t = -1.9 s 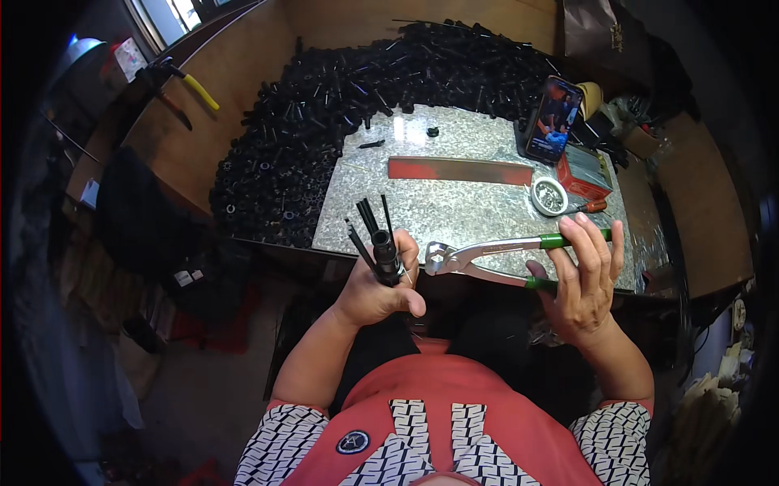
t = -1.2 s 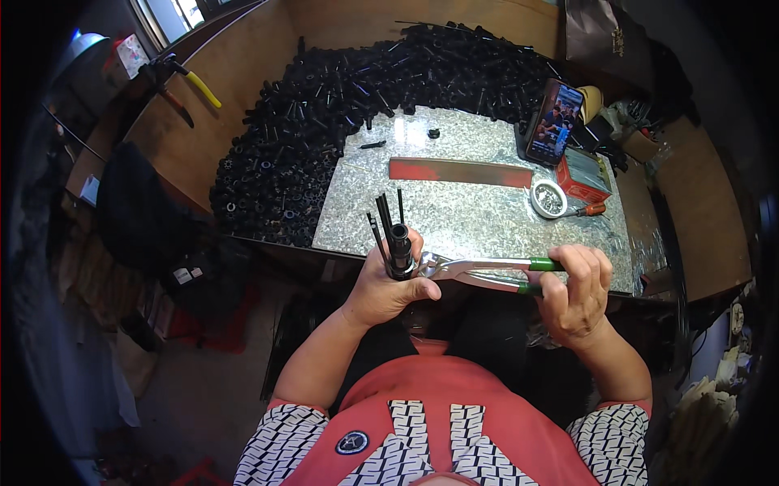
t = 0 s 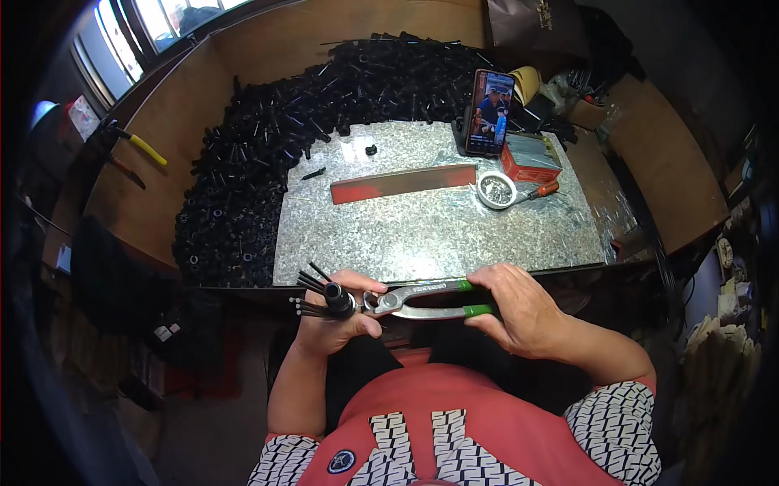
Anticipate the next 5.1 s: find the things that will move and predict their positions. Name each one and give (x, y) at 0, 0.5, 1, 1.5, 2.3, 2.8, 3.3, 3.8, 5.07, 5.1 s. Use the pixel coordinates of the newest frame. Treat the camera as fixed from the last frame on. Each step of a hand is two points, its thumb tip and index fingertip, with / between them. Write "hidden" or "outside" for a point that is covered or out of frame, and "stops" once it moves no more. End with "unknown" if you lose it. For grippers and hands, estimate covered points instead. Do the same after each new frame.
green-handled end-cutting pliers: (438, 299) (436, 295) (445, 299) (438, 300) (481, 210) (464, 180) (465, 178) (399, 249) (376, 273) (376, 273)
black umbrella rib bundle with runner: (336, 301) (338, 292) (369, 283) (363, 278) (349, 275) (334, 301) (332, 296) (356, 291) (345, 296) (345, 296)
left hand: (371, 341)/(376, 283) (378, 339)/(377, 280) (407, 332)/(403, 284) (404, 326)/(399, 278) (395, 307)/(378, 260) (384, 336)/(368, 267) (381, 329)/(364, 265) (399, 324)/(377, 262) (383, 326)/(361, 261) (382, 326)/(360, 262)
right hand: (472, 321)/(477, 282) (471, 317)/(480, 276) (483, 322)/(463, 282) (478, 321)/(446, 291) (502, 228)/(504, 217) (491, 192)/(495, 189) (493, 194)/(496, 186) (403, 280)/(402, 274) (375, 299)/(373, 291) (374, 299)/(372, 292)

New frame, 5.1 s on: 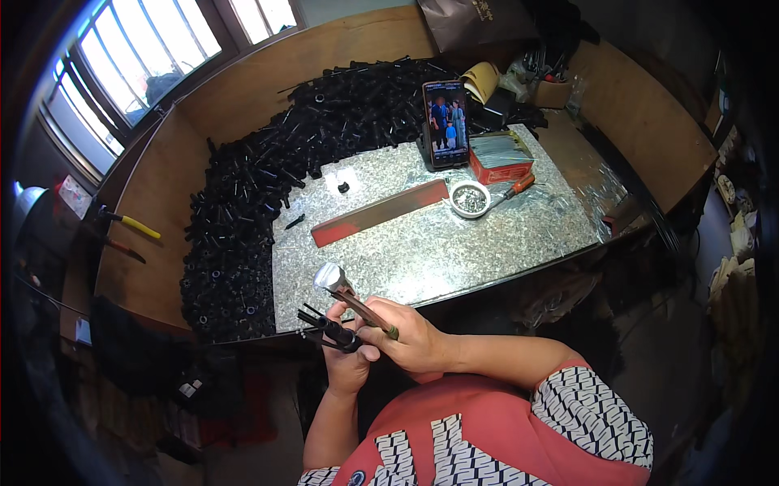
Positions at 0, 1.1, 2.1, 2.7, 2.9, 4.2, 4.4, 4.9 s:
green-handled end-cutting pliers: (360, 309) (354, 319) (359, 345) (367, 342) (369, 342) (429, 268) stops
black umbrella rib bundle with runner: (337, 334) (329, 336) (317, 338) (327, 335) (331, 333) (266, 360) (341, 349) (392, 315)
left hand: (373, 357)/(348, 299) (361, 358)/(342, 303) (347, 366)/(363, 318) (374, 353)/(365, 314) (375, 351)/(362, 312) (177, 334)/(201, 354) (216, 333)/(245, 349) (357, 342)/(332, 294)
right hand: (363, 333)/(361, 326) (358, 342)/(356, 333) (437, 329)/(394, 311) (445, 322)/(400, 306) (445, 328)/(399, 306) (416, 404)/(405, 388) (425, 374)/(407, 307) (398, 358)/(417, 343)

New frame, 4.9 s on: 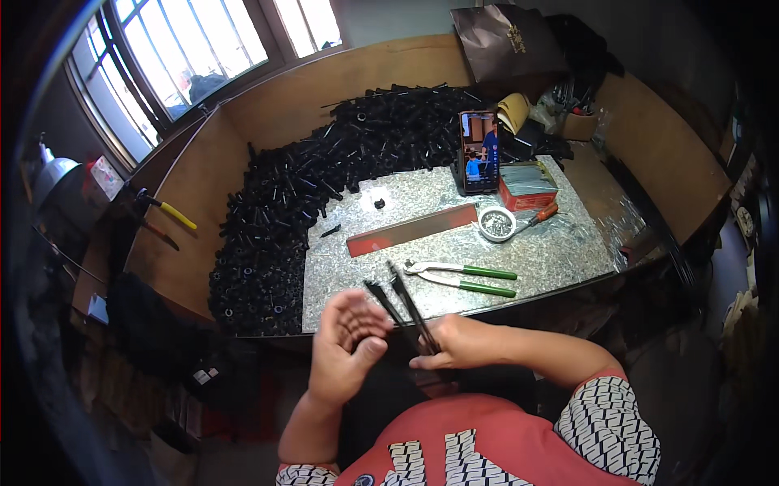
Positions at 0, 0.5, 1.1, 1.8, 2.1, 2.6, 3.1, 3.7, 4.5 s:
black umbrella rib bundle with runner: (414, 324) (388, 318) (392, 299) (396, 287) (400, 281) (389, 293) (387, 295) (379, 295) (375, 314)
black plastic umbrella notch cap: hidden hidden hidden hidden (257, 265) (336, 256) (349, 258) (350, 262) (367, 289)
left hand: (384, 341)/(364, 297) (364, 300)/(363, 294) (373, 273)/(377, 264) (268, 282)/(265, 276) (265, 264)/(257, 256) (330, 265)/(332, 239) (349, 275)/(349, 243) (344, 270)/(350, 248) (351, 295)/(362, 260)
right hand: (416, 365)/(435, 354) (405, 354)/(398, 335) (392, 293)/(385, 287) (393, 267)/(403, 260) (394, 260)/(404, 255) (382, 282)/(387, 275) (378, 281)/(379, 274) (369, 283)/(368, 283) (374, 312)/(372, 318)

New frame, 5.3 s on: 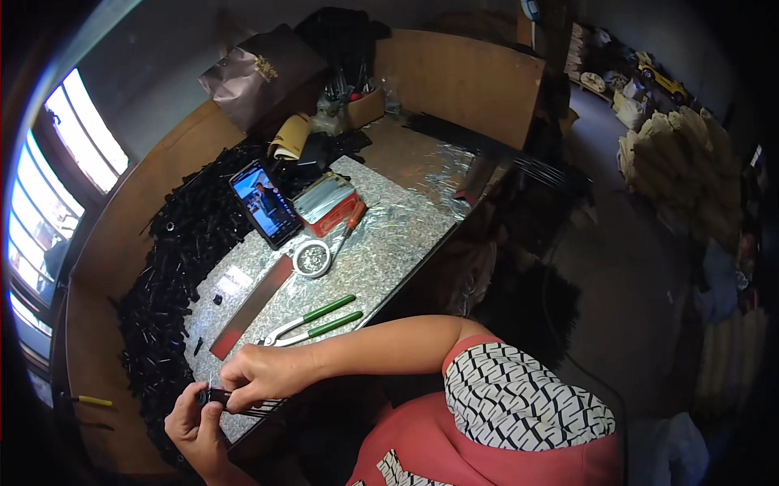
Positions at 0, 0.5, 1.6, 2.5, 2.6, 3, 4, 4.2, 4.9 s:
green-handled end-cutting pliers: (309, 326) (309, 326) (295, 333) (285, 364) (286, 372) (298, 388) (340, 424) (312, 409) (330, 406)
black umbrella rib bundle with runner: (250, 407) (274, 382) (267, 419) (281, 424) (279, 423) (287, 422) (292, 440) (283, 438) (295, 429)
black plastic umbrella notch cap: (212, 396) (253, 371) (259, 413) (275, 421) (274, 419) (280, 421) (286, 439) (277, 438) (291, 428)
left hand: (212, 399)/(204, 383) (266, 361)/(254, 361) (269, 404)/(262, 402) (309, 416)/(265, 401) (304, 412)/(263, 398) (307, 402)/(283, 402) (320, 456)/(309, 421) (309, 449)/(297, 417) (328, 442)/(300, 401)
right hand: (237, 410)/(249, 396) (270, 383)/(284, 371) (333, 329)/(331, 310) (314, 332)/(291, 323) (314, 338)/(293, 330) (335, 358)/(332, 348) (386, 420)/(381, 406) (362, 390)/(337, 372) (386, 379)/(337, 380)

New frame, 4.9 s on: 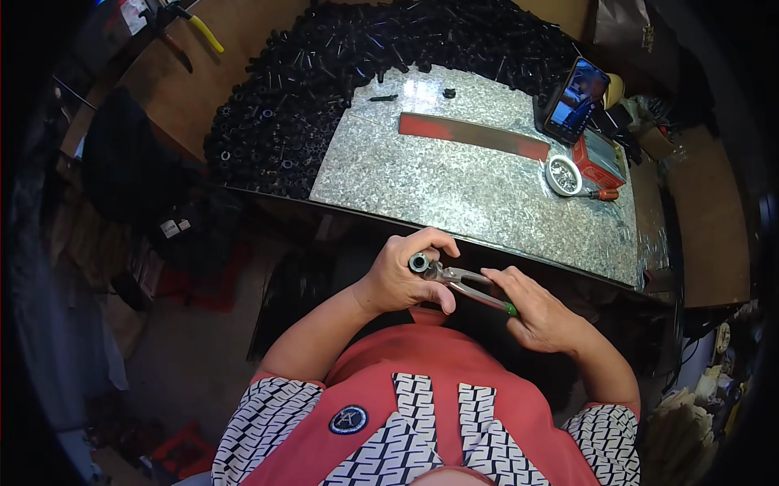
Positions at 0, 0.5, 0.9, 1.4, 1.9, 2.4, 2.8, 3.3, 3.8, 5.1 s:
green-handled end-cutting pliers: (475, 287) (471, 280) (533, 240) (569, 155) (579, 149) (568, 148) (563, 179) (535, 227) (545, 250) (448, 269)
black umbrella rib bundle with runner: (421, 267) (416, 259) (411, 261) (448, 332) (442, 327) (432, 306) (418, 274) (429, 272) (438, 276) (368, 255)
black plastic umbrella notch cap: (419, 262) (413, 253) (410, 256) (446, 330) (441, 325) (431, 303) (417, 270) (428, 267) (438, 271) (363, 249)
left hand: (451, 318)/(450, 249) (456, 297)/(443, 240) (454, 293)/(435, 238) (466, 385)/(471, 292) (458, 381)/(459, 287) (462, 357)/(449, 264) (466, 309)/(439, 232) (475, 308)/(446, 227) (482, 313)/(456, 229) (400, 292)/(384, 204)
right hand: (515, 315)/(490, 270) (490, 304)/(488, 282) (539, 248)/(543, 235) (581, 178)/(585, 173) (582, 166)/(585, 166) (572, 164)/(579, 161) (521, 202)/(518, 209) (464, 264)/(473, 245) (461, 273)/(468, 257) (465, 294)/(460, 244)

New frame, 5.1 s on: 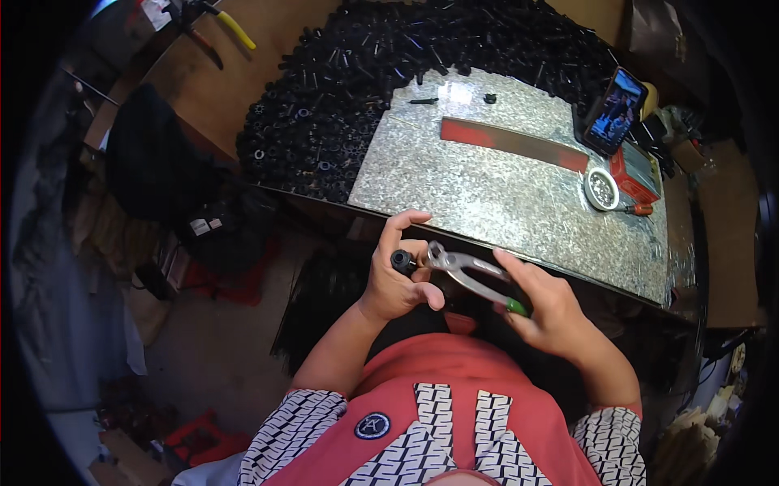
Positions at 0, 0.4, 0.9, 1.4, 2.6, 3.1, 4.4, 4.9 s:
green-handled end-cutting pliers: (481, 278) (493, 285) (497, 286) (502, 297) (614, 243) stops
black umbrella rib bundle with runner: (405, 266) (424, 267) (434, 268) (429, 273) hidden hidden hidden hidden
black plastic umbrella notch cap: (400, 260) (419, 262) (430, 263) (425, 267) hidden hidden hidden hidden
bundle of loose black umbrella ribs: hidden hidden hidden hidden (713, 335) (698, 313) hidden (637, 37)
left hand: (437, 307)/(422, 213) (475, 301)/(444, 223) (484, 299)/(452, 225) (469, 316)/(451, 227) (76, 285)/(153, 178) (326, 254)/(313, 238) (489, 256)/(498, 221) (412, 63)/(397, 13)
right hand: (500, 307)/(498, 258) (532, 293)/(512, 260) (542, 302)/(519, 262) (544, 310)/(521, 275) (628, 253)/(643, 227) (693, 306)/(697, 304) (733, 208)/(723, 220) (672, 172)/(677, 193)

